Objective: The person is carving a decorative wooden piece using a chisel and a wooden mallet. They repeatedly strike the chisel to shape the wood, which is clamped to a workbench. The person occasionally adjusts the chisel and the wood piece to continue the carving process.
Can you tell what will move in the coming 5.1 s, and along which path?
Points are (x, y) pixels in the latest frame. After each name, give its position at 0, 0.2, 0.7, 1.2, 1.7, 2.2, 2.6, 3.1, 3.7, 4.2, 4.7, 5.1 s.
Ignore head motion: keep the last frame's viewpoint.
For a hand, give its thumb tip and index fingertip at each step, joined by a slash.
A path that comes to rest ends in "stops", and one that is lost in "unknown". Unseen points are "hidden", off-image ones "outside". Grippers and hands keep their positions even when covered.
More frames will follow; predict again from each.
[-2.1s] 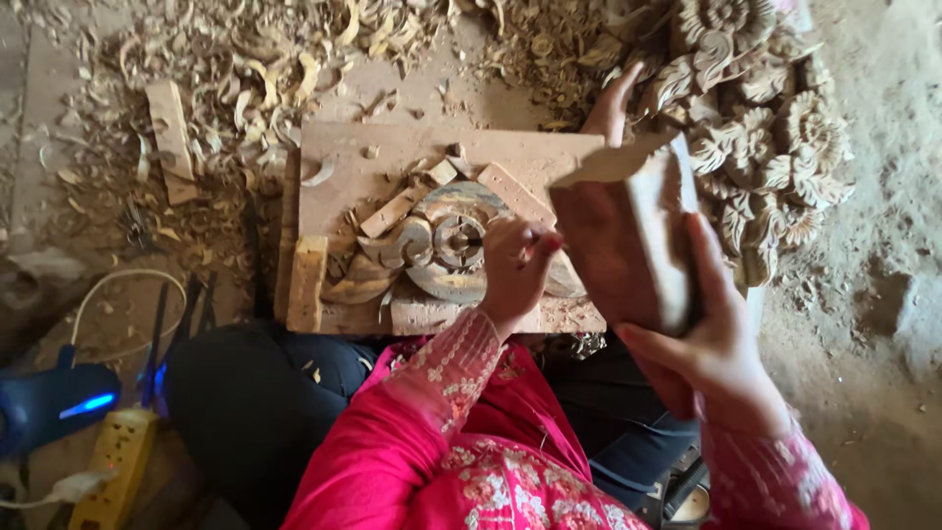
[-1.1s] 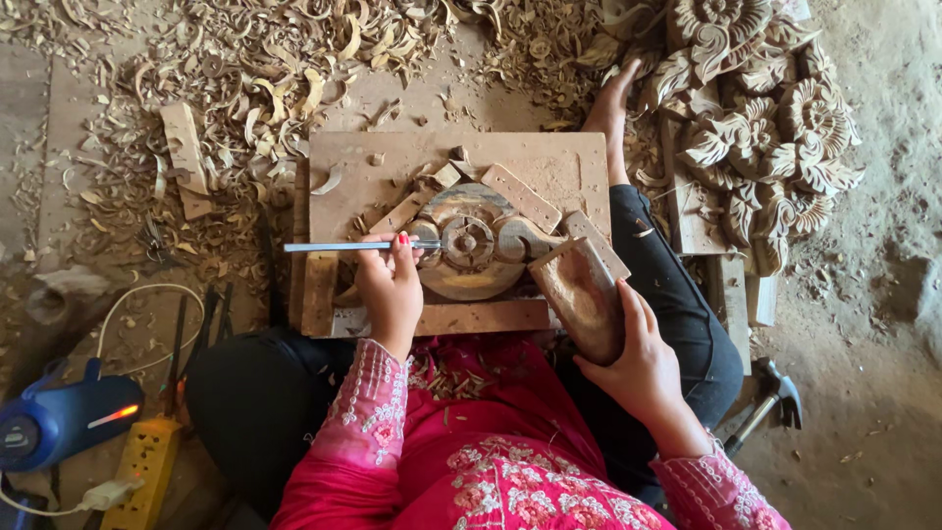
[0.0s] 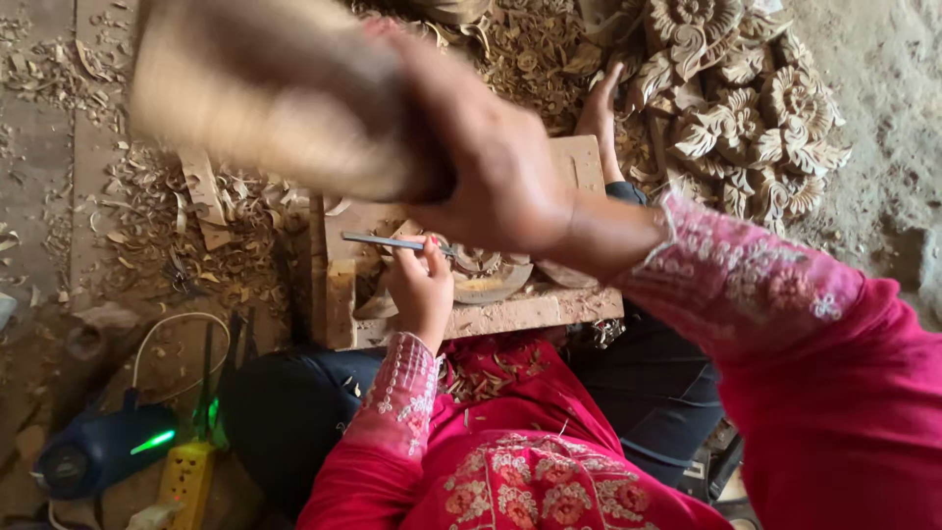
wooden mallet: (316, 110) (418, 160) (443, 139) (409, 201) (441, 224) (588, 260) (591, 274) (595, 279) (444, 88) (458, 1) (461, 110) (482, 138)
thin metal chisel: (397, 244) (422, 250) (398, 255) (418, 267) (425, 271) (440, 266) (384, 231) (394, 191) (417, 181) (421, 176) (438, 190) (446, 196)
left hand: (432, 244)/(423, 242) (443, 242)/(435, 243) (432, 252)/(424, 255) (439, 270)/(431, 273) (437, 260)/(431, 259) (474, 284)/(471, 286) (427, 234)/(423, 233) (430, 197)/(420, 198) (442, 200)/(431, 205) (446, 203)/(437, 205) (456, 206)/(443, 204) (461, 215)/(452, 219)
right hand: (413, 187)/(386, 69) (419, 214)/(310, 159) (505, 232)/(522, 78) (464, 248)/(421, 159) (485, 253)/(377, 234) (599, 316)/(616, 227) (593, 340)/(634, 262) (601, 337)/(637, 263) (469, 102)/(430, 20) (439, 63)/outside (492, 128)/(443, 55) (512, 167)/(490, 88)

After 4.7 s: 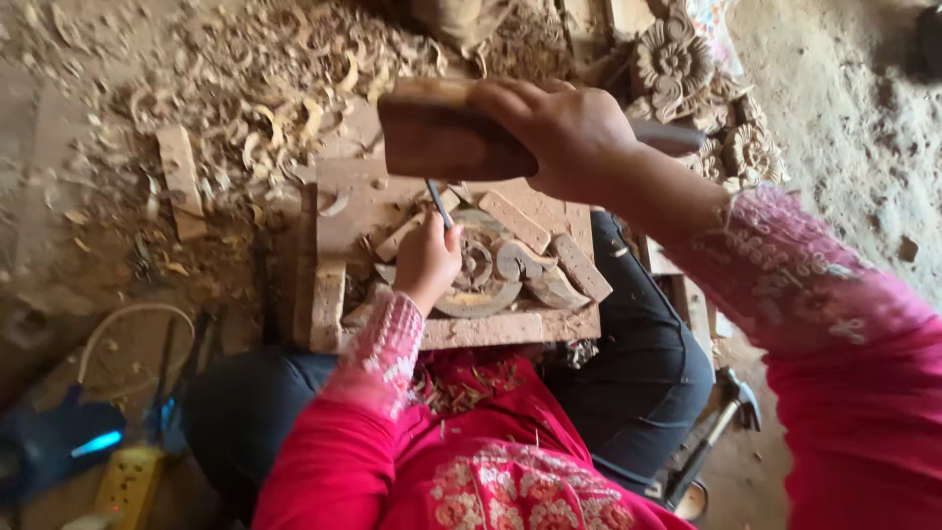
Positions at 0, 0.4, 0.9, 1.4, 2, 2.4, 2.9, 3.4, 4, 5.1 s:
wooden mallet: (486, 132) (505, 161) (582, 306) (571, 325) (581, 322) (585, 323) (582, 319) stops
thin metal chisel: (440, 206) (447, 213) (428, 245) (392, 263) (417, 249) (424, 253) (423, 249) (423, 249) (423, 252) (425, 243)
left hand: (457, 223)/(444, 220) (461, 232)/(451, 236) (449, 254)/(447, 248) (427, 265)/(424, 260) (446, 261)/(441, 259) (454, 266)/(448, 261) (453, 264)/(447, 260) (452, 263)/(447, 259) (452, 265)/(445, 261) (453, 258)/(446, 253)
right hand: (512, 152)/(477, 79) (527, 191)/(522, 116) (579, 353)/(624, 286) (570, 371)/(605, 309) (577, 370)/(616, 310) (579, 371)/(619, 310) (579, 370)/(617, 308) stops

